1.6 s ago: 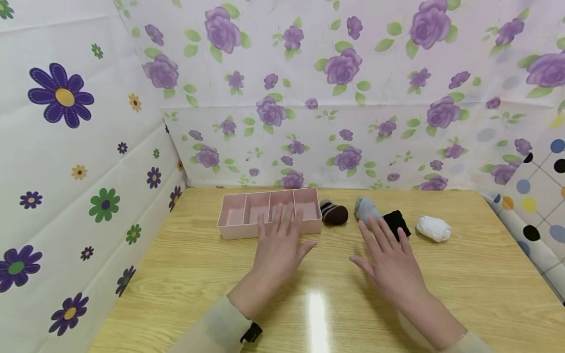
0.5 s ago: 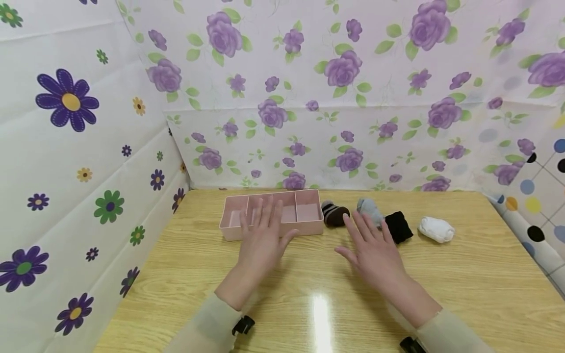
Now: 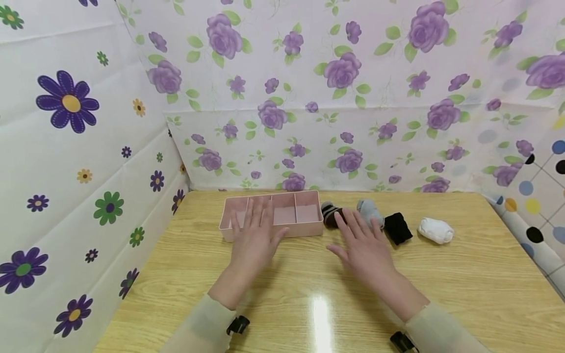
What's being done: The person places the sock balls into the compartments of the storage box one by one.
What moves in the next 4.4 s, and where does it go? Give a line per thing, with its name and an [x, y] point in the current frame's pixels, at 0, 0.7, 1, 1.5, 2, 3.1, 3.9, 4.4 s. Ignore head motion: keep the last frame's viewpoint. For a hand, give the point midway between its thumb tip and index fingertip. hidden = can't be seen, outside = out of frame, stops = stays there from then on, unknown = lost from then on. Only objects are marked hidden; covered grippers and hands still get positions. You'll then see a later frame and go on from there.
pink four-compartment storage box: [272, 216] [272, 216] [272, 216] [272, 216] [272, 216] [280, 216] [298, 216] [309, 217]
brown striped sock ball: [334, 215] [334, 215] [334, 215] [334, 215] [334, 215] [342, 214] [360, 217] [372, 218]
gray sock ball: [370, 214] [370, 214] [370, 214] [370, 214] [370, 214] [370, 214] [382, 214] [393, 215]
black sock ball: [397, 228] [397, 228] [397, 228] [397, 228] [397, 228] [397, 228] [404, 227] [416, 228]
left hand: [276, 212] [254, 208] [244, 207] [235, 208] [234, 209] [242, 208] [259, 207] [270, 207]
right hand: [328, 229] [312, 226] [309, 225] unknown

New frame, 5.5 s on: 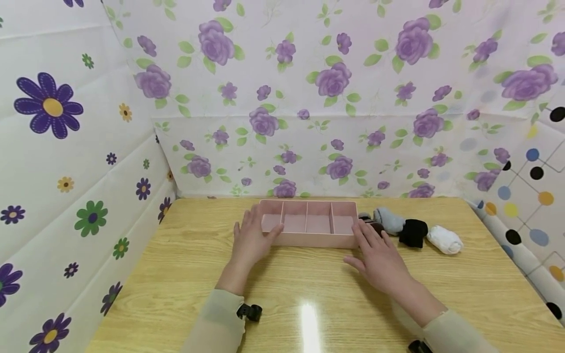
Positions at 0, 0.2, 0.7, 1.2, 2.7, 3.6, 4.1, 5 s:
right hand: [344, 239] [344, 238] [342, 239] [339, 240] [368, 223] [359, 227] [359, 227] [365, 224]

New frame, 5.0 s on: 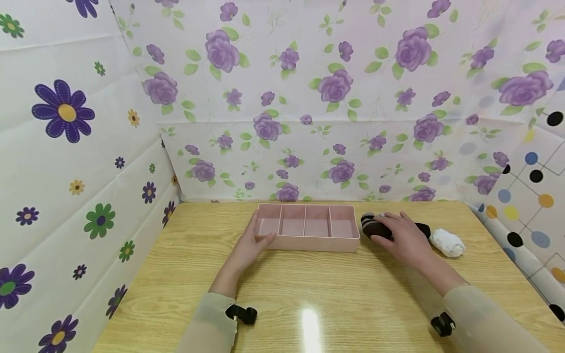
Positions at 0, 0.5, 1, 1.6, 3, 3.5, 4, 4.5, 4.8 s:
brown striped sock ball: [376, 227] [374, 221] [361, 218] [348, 218] [341, 224] stops
right hand: [368, 227] [367, 221] [354, 218] [342, 217] [338, 219] [345, 217] [358, 214] [369, 214] [374, 216]

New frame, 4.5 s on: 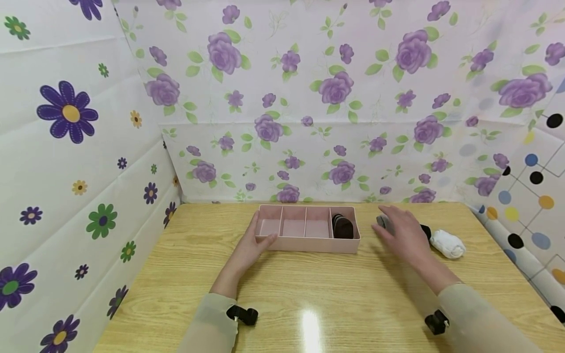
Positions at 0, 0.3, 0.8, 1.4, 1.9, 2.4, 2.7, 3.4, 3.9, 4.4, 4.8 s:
gray sock ball: [389, 226] [389, 226] [390, 225] [389, 225] [389, 225] [388, 225] [385, 222] [373, 215] [359, 213] [347, 213] [336, 212]
right hand: [370, 215] [375, 217] [380, 219] [380, 222] [379, 223] [379, 223] [377, 220] [365, 212] [352, 211] [340, 210] [329, 209]

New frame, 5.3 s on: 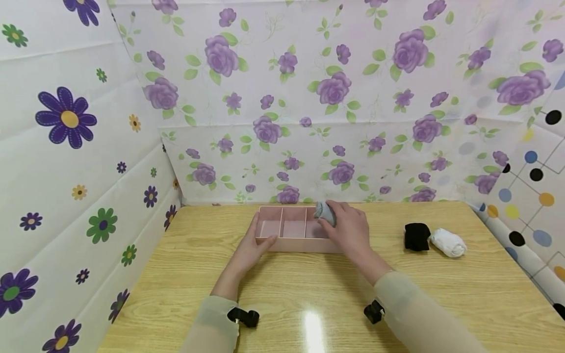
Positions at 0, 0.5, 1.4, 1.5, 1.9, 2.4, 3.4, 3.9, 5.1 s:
gray sock ball: [326, 214] [318, 227] stops
right hand: [319, 210] [315, 215] [316, 222] [316, 223] [321, 220] [334, 217] [377, 221] [394, 221] [405, 231]

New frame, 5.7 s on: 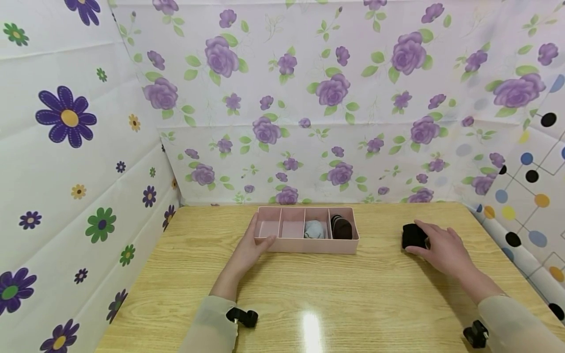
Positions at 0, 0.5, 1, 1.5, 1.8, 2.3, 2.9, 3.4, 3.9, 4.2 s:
black sock ball: [414, 237] [414, 237] [409, 233] [397, 225] [387, 222] [368, 216] [349, 214] [333, 216] [316, 218] [310, 219]
right hand: [404, 233] [403, 233] [399, 230] [389, 223] [380, 219] [362, 214] [343, 212] [326, 214] [310, 216] [303, 216]

